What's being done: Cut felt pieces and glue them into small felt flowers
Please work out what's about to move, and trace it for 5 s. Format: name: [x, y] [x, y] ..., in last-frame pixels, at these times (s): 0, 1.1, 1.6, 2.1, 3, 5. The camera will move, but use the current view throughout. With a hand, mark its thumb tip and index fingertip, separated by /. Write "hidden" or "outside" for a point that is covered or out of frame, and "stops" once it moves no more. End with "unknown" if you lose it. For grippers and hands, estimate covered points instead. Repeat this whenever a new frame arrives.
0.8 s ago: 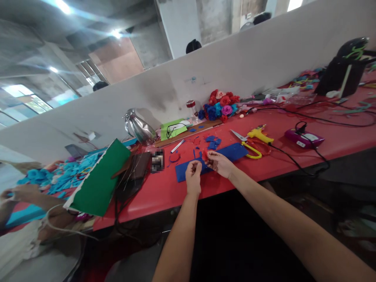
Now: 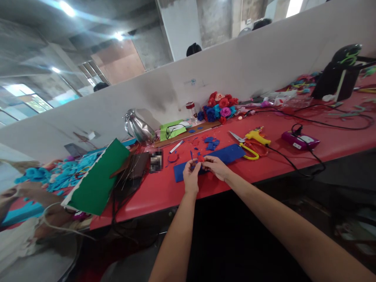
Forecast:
long blue felt strip: [210, 161] [210, 160] [209, 155] [204, 161] [204, 156] [204, 156]
small red felt piece on a thin stem: [200, 160] [196, 166] [197, 169] [196, 169] [198, 165] [204, 168]
left hand: [200, 164]/[197, 161] [199, 165]/[200, 167] [202, 166]/[202, 168] [202, 166]/[202, 168] [201, 165]/[202, 166] [206, 168]/[206, 169]
right hand: [201, 165]/[202, 165] [214, 164]/[214, 163] [213, 160]/[213, 162] [213, 165]/[211, 166] [279, 131]/[270, 128] unknown

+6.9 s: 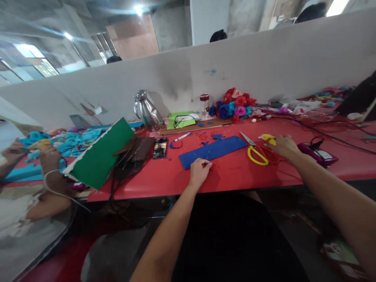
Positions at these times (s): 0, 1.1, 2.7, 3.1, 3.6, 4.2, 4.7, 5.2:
small red felt piece on a thin stem: [209, 163] [210, 164] [211, 154] stops
right hand: [263, 143]/[268, 142] [213, 166]/[214, 169] [216, 151]/[217, 152] stops

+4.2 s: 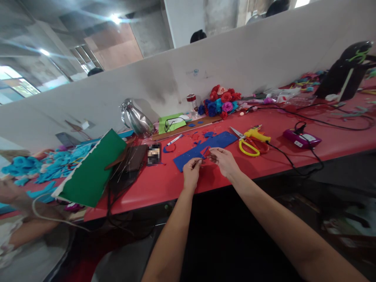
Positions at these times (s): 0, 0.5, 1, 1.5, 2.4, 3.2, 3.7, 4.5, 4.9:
right hand: [209, 150]/[210, 151] [208, 150]/[210, 151] [208, 150]/[210, 151] [209, 150]/[210, 151] [210, 150]/[211, 151] [205, 157]/[205, 156] stops

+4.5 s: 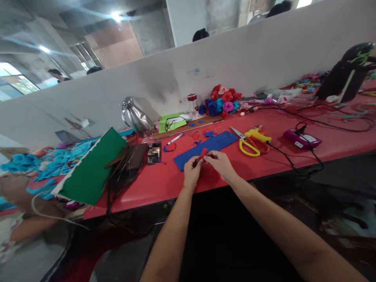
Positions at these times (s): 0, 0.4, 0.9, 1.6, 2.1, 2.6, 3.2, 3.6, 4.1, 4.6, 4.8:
small red felt piece on a thin stem: [203, 154] [203, 154] [204, 154] [203, 154] [203, 154] [203, 154] [186, 160] [198, 157] stops
left hand: [204, 159]/[204, 160] [203, 159]/[202, 160] [204, 160]/[203, 161] [203, 160]/[203, 160] [202, 160]/[202, 160] [203, 160]/[202, 160] [190, 156]/[189, 155] [196, 156]/[196, 156] [198, 158]/[197, 157] stops

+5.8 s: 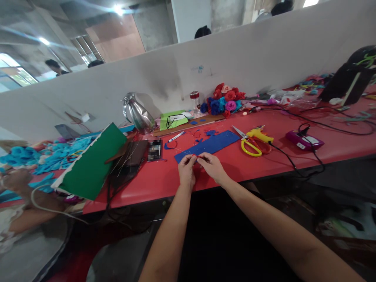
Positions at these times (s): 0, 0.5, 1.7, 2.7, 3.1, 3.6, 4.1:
small red felt piece on a thin stem: [197, 157] [197, 157] [197, 158] [226, 144] [214, 155] [207, 155] [206, 157]
left hand: [196, 156]/[194, 158] [197, 157]/[195, 158] [199, 158]/[194, 159] [211, 156]/[211, 150] [214, 160]/[218, 161] [211, 159]/[210, 157] [207, 161]/[211, 160]
right hand: [197, 159]/[198, 162] [198, 158]/[199, 163] [198, 160]/[198, 163] [224, 145]/[219, 147] [219, 155]/[212, 152] [210, 167]/[204, 167] [210, 168]/[203, 168]

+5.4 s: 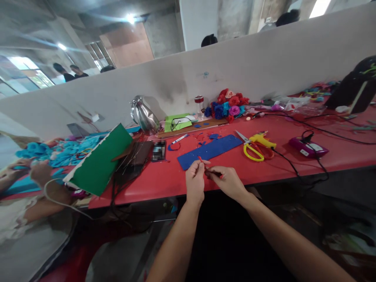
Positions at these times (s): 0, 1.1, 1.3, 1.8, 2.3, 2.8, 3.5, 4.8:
small red felt piece on a thin stem: [201, 161] [209, 160] [210, 158] [209, 157] [213, 155] [208, 155] [211, 162] [200, 158]
left hand: [203, 162]/[208, 164] [213, 164]/[214, 164] [213, 164]/[216, 161] [205, 164]/[206, 167] [213, 167]/[212, 169] [211, 160]/[212, 160] [212, 164]/[213, 163] [205, 163]/[204, 162]
right hand: [209, 173]/[204, 178] [212, 172]/[208, 175] [214, 172]/[208, 175] [210, 171]/[208, 173] [214, 167]/[212, 171] [213, 168]/[208, 169] [213, 170]/[210, 171] [211, 174]/[208, 177]

